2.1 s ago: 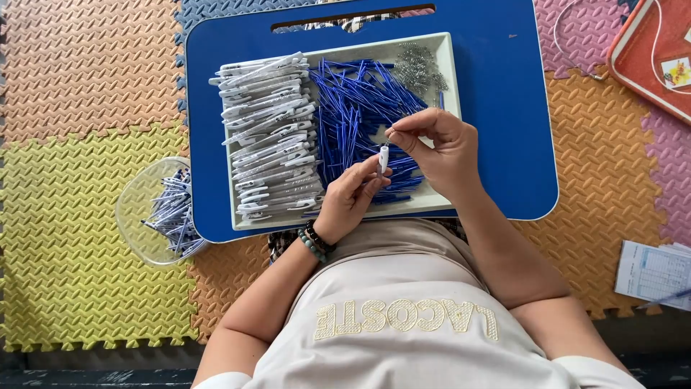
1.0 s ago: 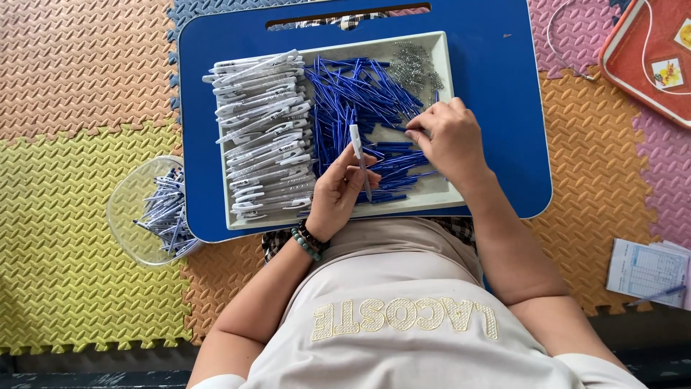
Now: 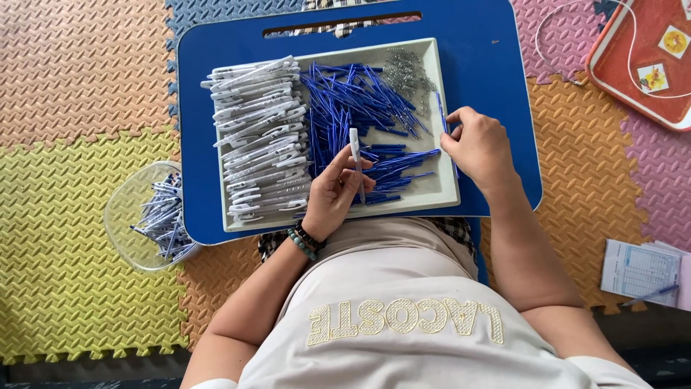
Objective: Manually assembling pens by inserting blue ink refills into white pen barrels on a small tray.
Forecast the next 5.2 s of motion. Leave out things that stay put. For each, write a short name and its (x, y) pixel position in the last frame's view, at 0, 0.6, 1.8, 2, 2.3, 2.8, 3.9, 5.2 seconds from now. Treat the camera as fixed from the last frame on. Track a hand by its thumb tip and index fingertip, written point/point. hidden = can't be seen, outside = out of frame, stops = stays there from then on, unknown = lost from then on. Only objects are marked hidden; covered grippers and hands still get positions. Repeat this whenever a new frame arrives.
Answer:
white pen barrel: (357, 161) (363, 165) (375, 168) (373, 168) (357, 165) (350, 158) (355, 161) (369, 167)
blue ink refill: (445, 121) (405, 117) (387, 142) (384, 143) hidden hidden hidden hidden
short blue pen plunger: hidden hidden hidden hidden hidden hidden (388, 136) (381, 118)
left hand: (355, 173)/(350, 140) (359, 178)/(361, 148) (365, 185)/(376, 160) (365, 185)/(373, 158) (353, 176)/(350, 142) (346, 167)/(328, 127) (351, 174)/(342, 137) (364, 181)/(366, 149)
right hand: (447, 135)/(451, 123) (410, 125)/(398, 119) (401, 120)/(389, 120) (392, 135)/(362, 121) (400, 139)/(401, 138) (402, 148)/(403, 143) (402, 137)/(401, 133) (384, 115)/(376, 79)

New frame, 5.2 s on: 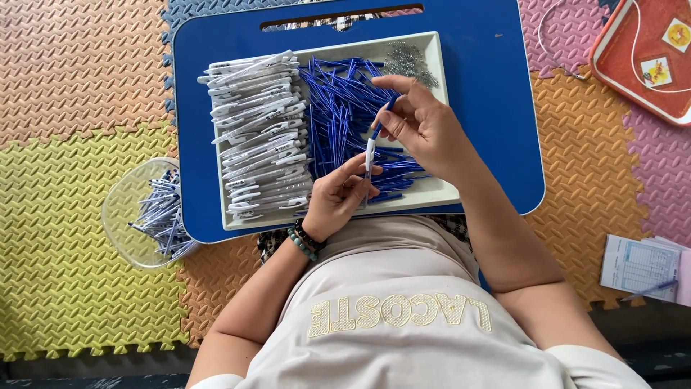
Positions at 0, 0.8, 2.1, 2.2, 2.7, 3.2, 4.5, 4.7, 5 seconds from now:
white pen barrel: (369, 168) (368, 165) (369, 163) (369, 165) (359, 173) (169, 135) hidden hidden hidden
short blue pen plunger: (382, 119) (379, 127) (377, 138) (377, 138) (361, 165) hidden hidden hidden hidden
left hand: (365, 182)/(367, 149) (361, 182)/(366, 153) (360, 182)/(366, 156) (359, 181)/(366, 156) (362, 182)/(368, 163) (203, 144)/(200, 141) (227, 123)/(234, 113) (225, 123)/(229, 110) (220, 132)/(211, 114)
right hand: (385, 116)/(377, 80) (378, 125)/(377, 108) (379, 133)/(374, 132) (379, 133)/(373, 132) (437, 77)/(433, 72) (410, 120)/(410, 123) (423, 108)/(427, 111) (425, 107)/(421, 103) (422, 109)/(419, 102)

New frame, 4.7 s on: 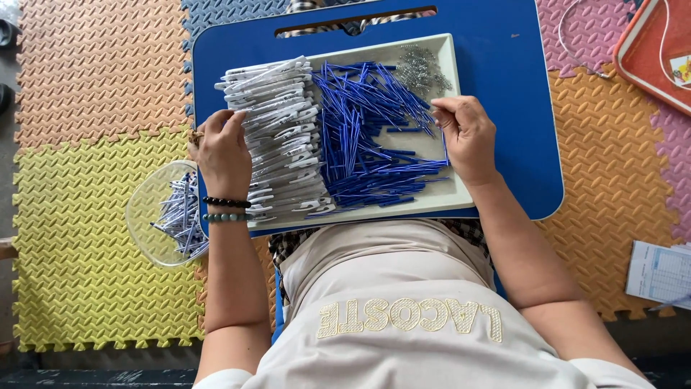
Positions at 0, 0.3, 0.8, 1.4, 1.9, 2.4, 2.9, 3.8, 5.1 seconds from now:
white pen barrel: hidden hidden (243, 115) (364, 187) (375, 174) (383, 169) (378, 166) (377, 163) (365, 163)
blue ink refill: (445, 145) (445, 145) (445, 145) (445, 145) (445, 145) (445, 145) (438, 129) (426, 101) hidden
small metal spring: hidden hidden hidden hidden (427, 107) (384, 148) hidden hidden hidden
left hand: (241, 127)/(245, 114) (237, 135)/(228, 119) (228, 124)/(221, 115) (346, 173)/(352, 160) (378, 178)/(377, 145) (382, 183)/(386, 156) (375, 181)/(376, 152) (375, 182)/(373, 151) (364, 177)/(354, 143)
right hand: (435, 107)/(431, 103) (433, 108)/(429, 102) (432, 109)/(429, 101) (432, 108)/(429, 102) (431, 108)/(428, 104) (383, 148)/(388, 136) (406, 134)/(401, 130) (420, 116)/(426, 106) (413, 127)/(414, 124)

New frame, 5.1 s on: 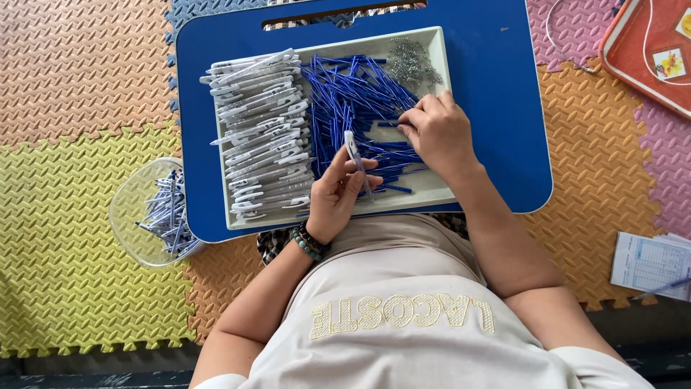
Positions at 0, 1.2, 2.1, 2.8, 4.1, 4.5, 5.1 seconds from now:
white pen barrel: (357, 161) (371, 166) (375, 168) (374, 168) (371, 162) (363, 161) (363, 170)
short blue pen plunger: (392, 124) (394, 152) (388, 130) (381, 139) (373, 137) (360, 129) (366, 156)
left hand: (357, 175)/(346, 141) (369, 181)/(368, 151) (371, 182)/(372, 155) (370, 181)/(372, 153) (367, 178)/(371, 157) (361, 174)/(362, 150) (365, 183)/(371, 167)
right hand: (404, 124)/(405, 122) (387, 161)/(379, 147) (391, 125)/(390, 109) (383, 133)/(381, 120) (377, 134)/(376, 133) (434, 101)/(435, 101) (413, 126)/(418, 122)

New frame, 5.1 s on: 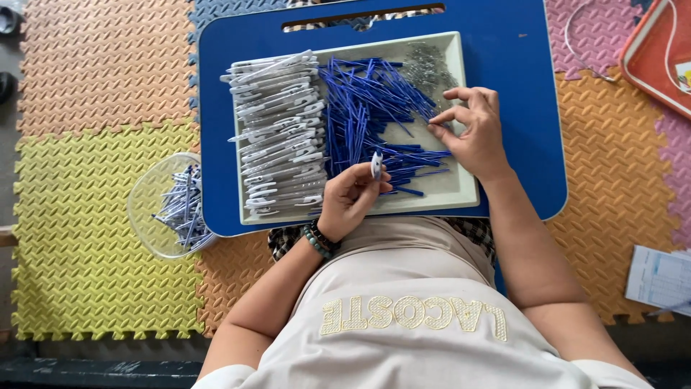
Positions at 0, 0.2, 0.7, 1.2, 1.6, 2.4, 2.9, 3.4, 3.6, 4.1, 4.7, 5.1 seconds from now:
white pen barrel: (376, 169) (385, 188) (146, 145) hidden hidden hidden hidden hidden hidden hidden hidden hidden
white pen barrel: hidden hidden hidden hidden hidden (265, 106) (388, 158) (385, 160) (380, 159) (370, 156) (384, 161) (385, 165)
short blue pen plunger: (379, 155) (390, 184) (107, 125) hidden hidden hidden hidden hidden hidden hidden hidden hidden
small metal spring: hidden hidden hidden hidden hidden hidden hidden hidden hidden (431, 137) (393, 139) (388, 146)
left hand: (377, 181)/(384, 165) (385, 193)/(388, 181) (164, 155)/(147, 139) (153, 178)/(131, 168) (242, 134)/(249, 125) (264, 120)/(266, 101) (379, 172)/(386, 158) (377, 173)/(382, 159) (377, 172)/(377, 163) (361, 166)/(380, 158) (377, 177)/(381, 163) (378, 178)/(382, 164)
right hand: (428, 126)/(432, 123) (423, 130)/(429, 115) (429, 118)/(433, 121) (435, 114)/(433, 118) (441, 115)/(440, 117) (435, 117)/(430, 107) (428, 146)/(430, 144) (431, 149)/(433, 141) (437, 131)/(437, 125) (436, 144)/(434, 136) (394, 142)/(403, 129) (390, 146)/(396, 137)

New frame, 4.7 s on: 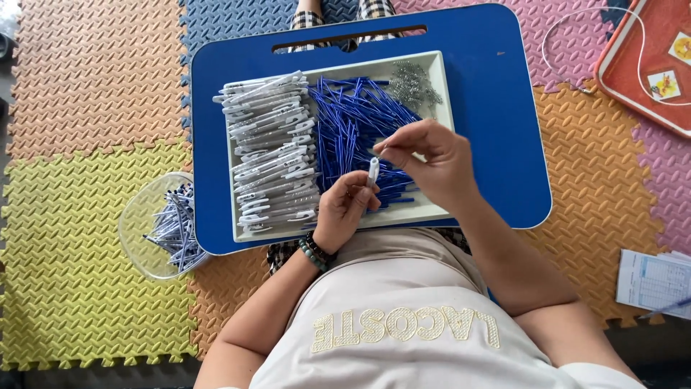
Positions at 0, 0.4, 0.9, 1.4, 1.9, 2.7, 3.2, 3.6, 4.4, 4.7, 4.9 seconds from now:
short blue pen plunger: hidden hidden hidden hidden hidden hidden (394, 164) (397, 136) (376, 143) stops
left hand: (366, 189)/(370, 175) (367, 190)/(370, 176) (354, 184)/(364, 166) (351, 181)/(361, 162) (351, 181)/(362, 160) (351, 183)/(361, 162) (351, 184)/(361, 164) stops
right hand: (380, 154)/(388, 142) (376, 158)/(382, 150) (431, 114)/(429, 117) (393, 144)/(396, 142) (389, 124)/(394, 115) (376, 155)/(368, 116) (401, 166)/(402, 162) (394, 151)/(395, 108) (378, 139)/(375, 119) (377, 140)/(376, 124) (375, 144)/(374, 131)

